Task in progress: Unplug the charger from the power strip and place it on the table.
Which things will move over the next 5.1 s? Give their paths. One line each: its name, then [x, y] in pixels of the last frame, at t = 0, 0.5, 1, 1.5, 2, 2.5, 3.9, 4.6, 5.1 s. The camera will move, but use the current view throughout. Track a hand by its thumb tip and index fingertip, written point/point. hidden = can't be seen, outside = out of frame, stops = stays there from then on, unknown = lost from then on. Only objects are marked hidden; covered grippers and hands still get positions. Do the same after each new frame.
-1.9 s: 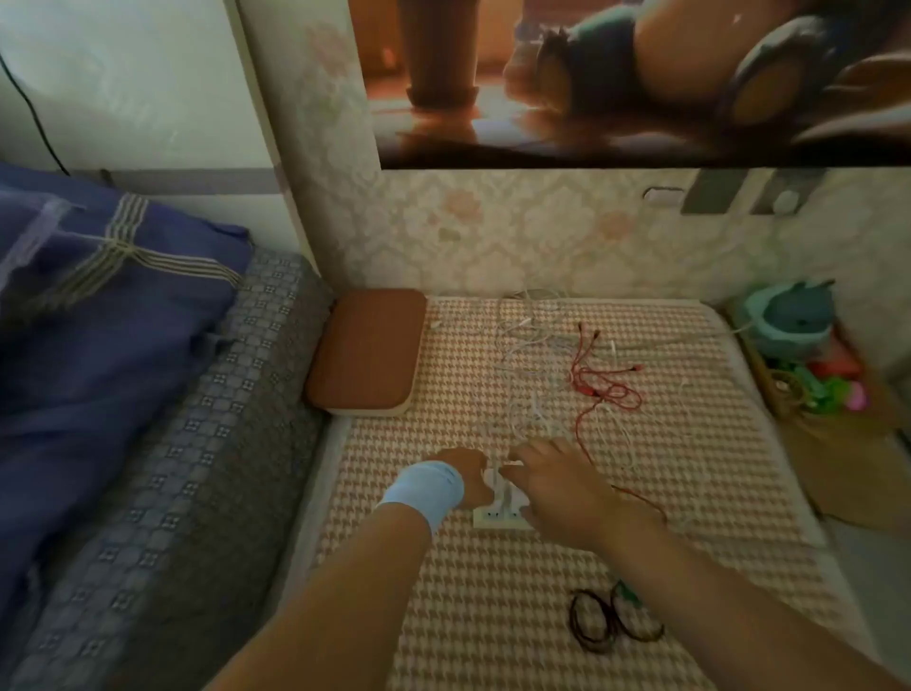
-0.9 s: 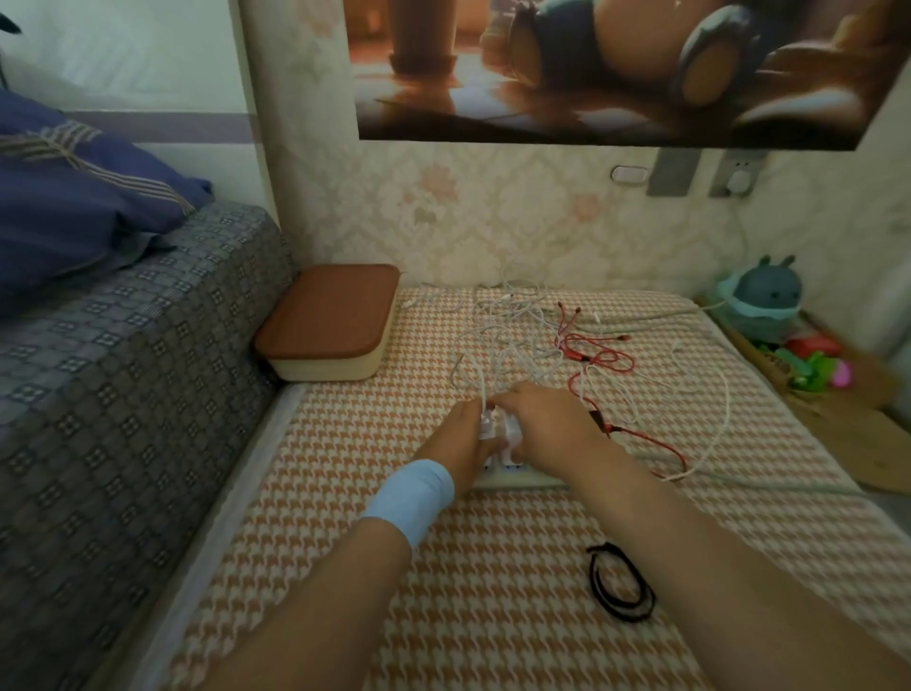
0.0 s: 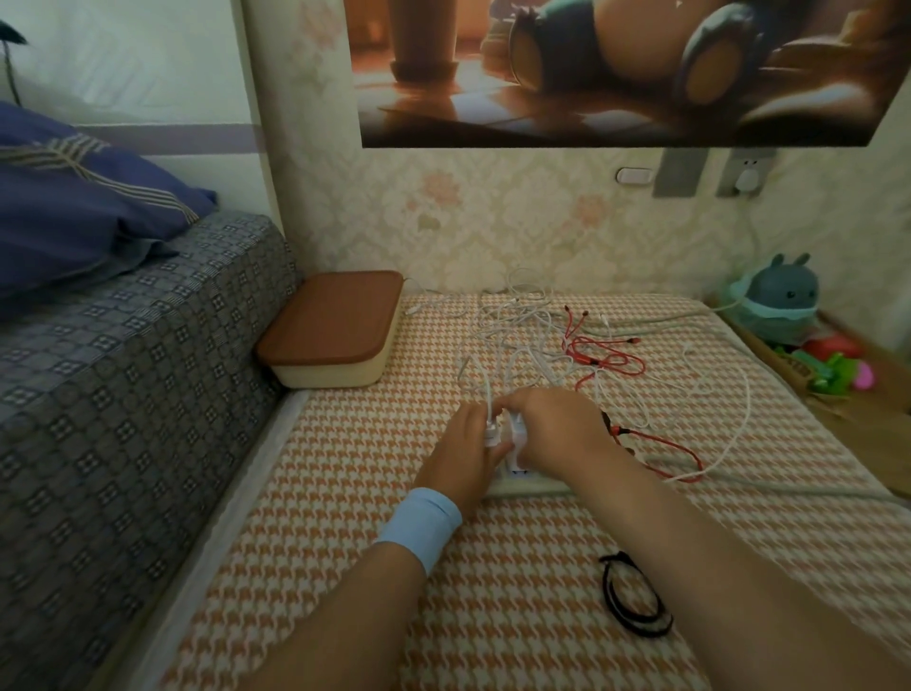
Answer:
white 90W charger: [495, 433] [486, 438] [488, 431] [463, 373] [378, 549] [250, 626] [270, 605] stops
white GaN charger: [518, 437] [518, 437] [518, 437] [518, 437] [518, 437] [518, 437] [521, 424] [466, 428] [393, 508]
left hand: [506, 430]/[498, 401] [506, 469]/[483, 401] [504, 432]/[491, 402] [487, 375]/[466, 343] [424, 531]/[402, 485] [311, 575]/[307, 539] [543, 447]/[522, 397] [495, 453]/[468, 403] [420, 546]/[408, 442]
right hand: [524, 454]/[487, 398] [488, 451]/[496, 384] [519, 457]/[500, 391] [520, 459]/[497, 398] [437, 486]/[406, 413] [371, 547]/[337, 512] [550, 459]/[557, 439] [535, 408]/[548, 374] [372, 479]/[380, 473]

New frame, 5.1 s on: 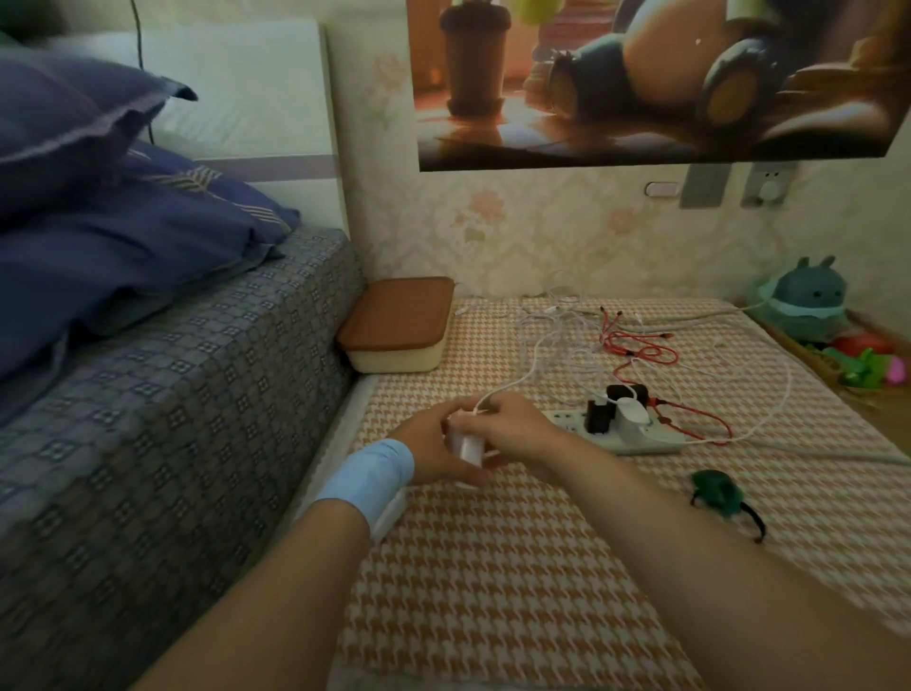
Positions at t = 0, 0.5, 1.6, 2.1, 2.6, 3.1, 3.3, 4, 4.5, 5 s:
white 90W charger: [389, 516] [376, 485] [349, 485] stops
white GaN charger: [468, 449] [441, 500] [382, 505] stops
small black charger: [599, 416] [599, 416] [598, 414] [597, 409] [573, 392] [483, 484] [466, 536] [423, 524] stops
left hand: [493, 475]/[476, 401] [389, 504]/[392, 466] [596, 418]/[589, 404] [595, 403]/[593, 412] [585, 390]/[578, 405] [521, 469]/[511, 467] [490, 502]/[471, 504] [456, 479]/[454, 462] [597, 428]/[591, 401] [604, 437]/[582, 405]
right hand: [453, 423]/[458, 421] [444, 477]/[465, 485] [611, 420]/[617, 383] [614, 411]/[605, 372] [608, 401]/[604, 381] [581, 393]/[589, 351] [535, 428]/[528, 418] [497, 457]/[487, 447] [609, 416]/[636, 382] [611, 406]/[628, 369]

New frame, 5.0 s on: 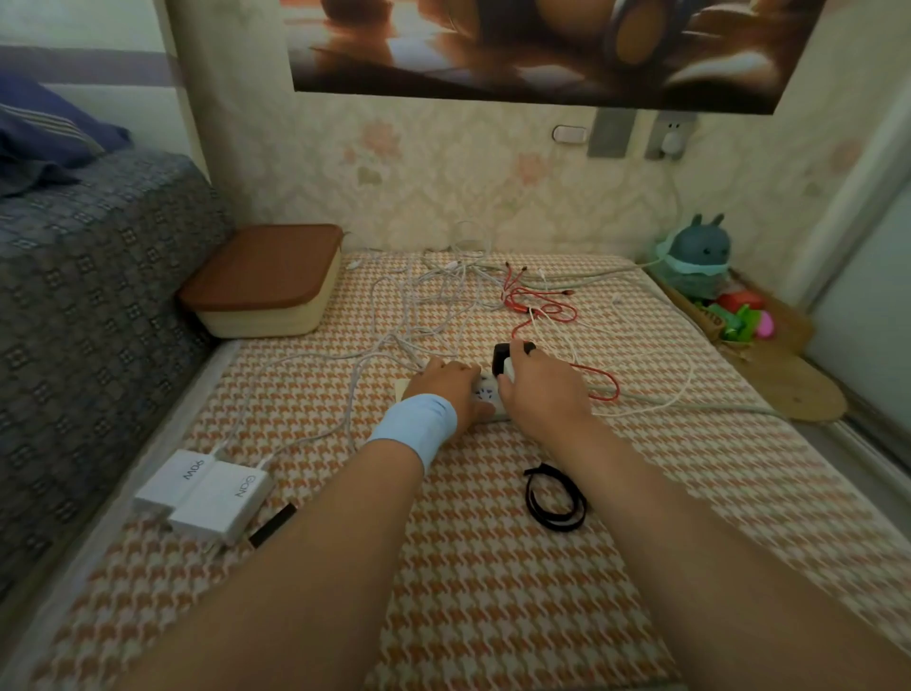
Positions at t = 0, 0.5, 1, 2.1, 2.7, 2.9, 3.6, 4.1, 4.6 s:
small rounded white charger: [508, 370] [514, 370] [529, 366] [331, 515] [326, 507] stops
left hand: [492, 401]/[474, 368] [504, 407]/[502, 339] [498, 408]/[505, 341] [312, 466]/[330, 441] [372, 389]/[393, 392] [476, 380]/[495, 387] [514, 415]/[483, 386] [509, 413]/[488, 381] [509, 413]/[490, 387]
right hand: [500, 367]/[520, 326] [503, 367]/[525, 328] [512, 361]/[523, 336] [314, 524]/[300, 490] [437, 397]/[402, 417] [544, 377]/[550, 392] [498, 371]/[510, 344] [484, 363]/[514, 351] [487, 368]/[515, 356]

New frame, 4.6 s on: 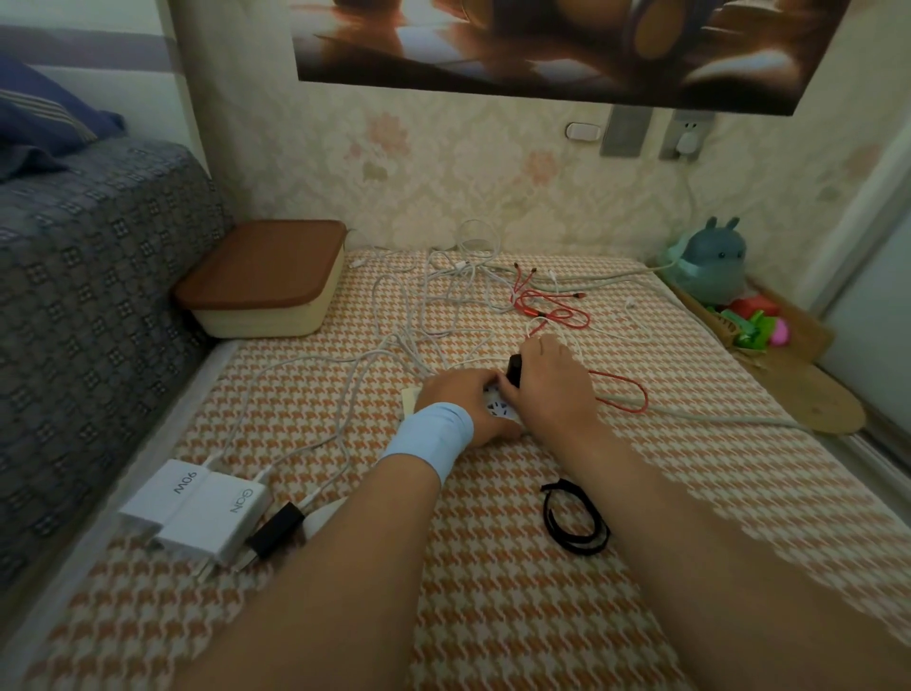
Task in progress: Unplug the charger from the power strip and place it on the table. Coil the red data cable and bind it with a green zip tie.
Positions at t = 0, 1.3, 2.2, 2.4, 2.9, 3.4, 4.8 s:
large black charger: [515, 370] [429, 532] [397, 546] stops
green tie strap: [627, 482] [627, 482] [626, 470] [633, 458] [630, 440] [647, 447] [625, 467]
black tie strap: [574, 517] [574, 517] [574, 517] [598, 501] [590, 472] [604, 459] [625, 498]
left hand: [525, 424]/[503, 395] [444, 485]/[440, 467] [596, 574]/[595, 483] [589, 506]/[600, 484] [562, 412]/[608, 402] [617, 476]/[610, 463] [547, 423]/[539, 458]
right hand: [500, 375]/[529, 363] [425, 553]/[423, 450] [632, 490]/[585, 442] [634, 475]/[612, 433] [665, 446]/[650, 404] [660, 483]/[660, 496] [586, 444]/[578, 444]

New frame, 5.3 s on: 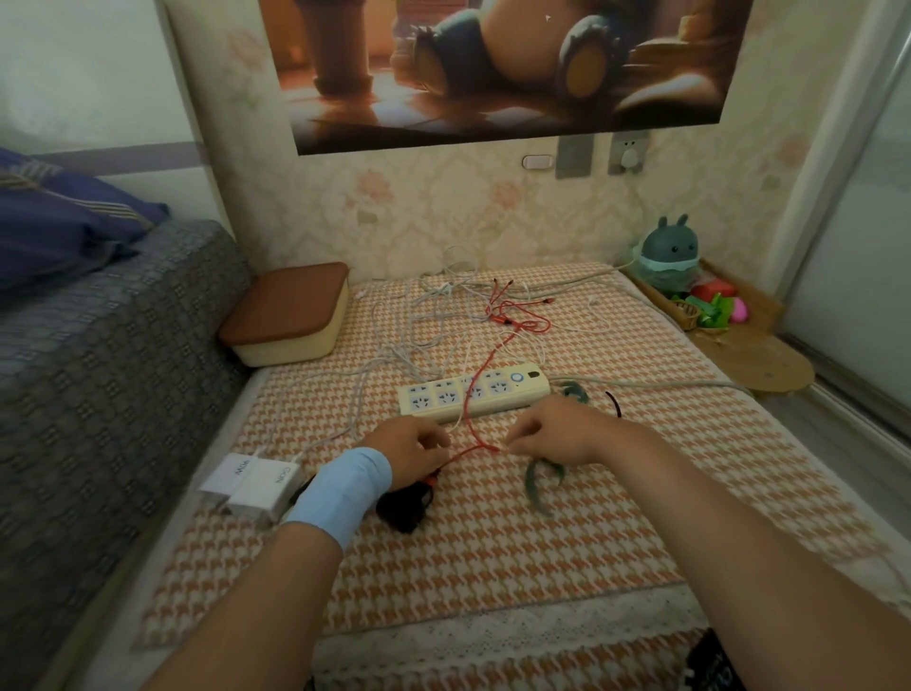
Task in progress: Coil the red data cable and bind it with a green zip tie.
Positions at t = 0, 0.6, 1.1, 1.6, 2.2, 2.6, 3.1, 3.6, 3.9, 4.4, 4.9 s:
large black charger: [404, 506] [404, 506] [404, 506] [368, 504] [365, 523] stops
red multi-head data cable: [512, 321] [501, 328] [464, 358] [397, 366] [380, 359] [385, 360] [376, 321] [328, 318] [347, 350] [309, 329] [302, 243]
green tie strap: [539, 484] [504, 448] stops
left hand: [448, 450]/[449, 445] [417, 469]/[446, 460] [403, 402]/[408, 407] [354, 340]/[329, 367] [348, 366]/[381, 322] [279, 324]/[265, 363] [347, 340]/[362, 346] [178, 335]/[206, 329] [294, 342]/[325, 290] [205, 303]/[234, 330] [297, 343]/[316, 341]
right hand: [507, 443]/[502, 447] [461, 422]/[466, 442] [404, 416]/[398, 429] [402, 394]/[399, 391] [363, 358]/[359, 366] [418, 376]/[437, 402] [391, 359]/[393, 371] [435, 339]/[427, 360] [356, 339]/[342, 351] [409, 362]/[403, 367] [399, 277]/[385, 269]

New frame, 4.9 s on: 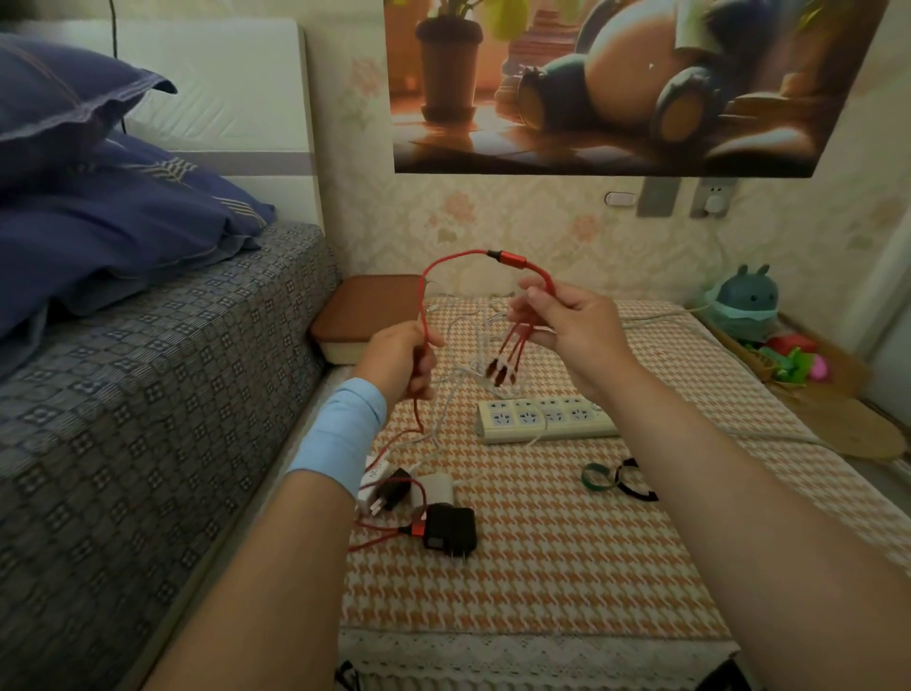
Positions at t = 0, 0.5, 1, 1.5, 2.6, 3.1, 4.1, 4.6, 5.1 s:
small rounded white charger: [433, 492] [433, 492] hidden hidden [465, 447] [467, 451] [475, 462] stops
large black charger: [450, 529] [450, 529] [450, 529] [450, 529] [462, 534] [519, 386] [505, 373] [545, 584] [545, 584]
red multi-head data cable: [458, 256] [521, 358] [586, 464] [586, 464] [586, 464] [552, 481] [593, 334] [588, 366] [548, 286]
left hand: [419, 346]/[440, 346] [498, 457]/[511, 446] [513, 440]/[520, 413] [558, 406]/[551, 400] [440, 452]/[460, 455] [487, 401]/[497, 407] [489, 375]/[473, 387] [568, 351]/[568, 404] [443, 315]/[470, 308]
right hand: [527, 297]/[515, 287] [564, 347]/[557, 370] [575, 431]/[610, 452] [557, 333]/[545, 356] [443, 549]/[462, 515] [514, 418]/[500, 365] [601, 337]/[579, 354] [558, 367]/[563, 402] [604, 327]/[591, 360]

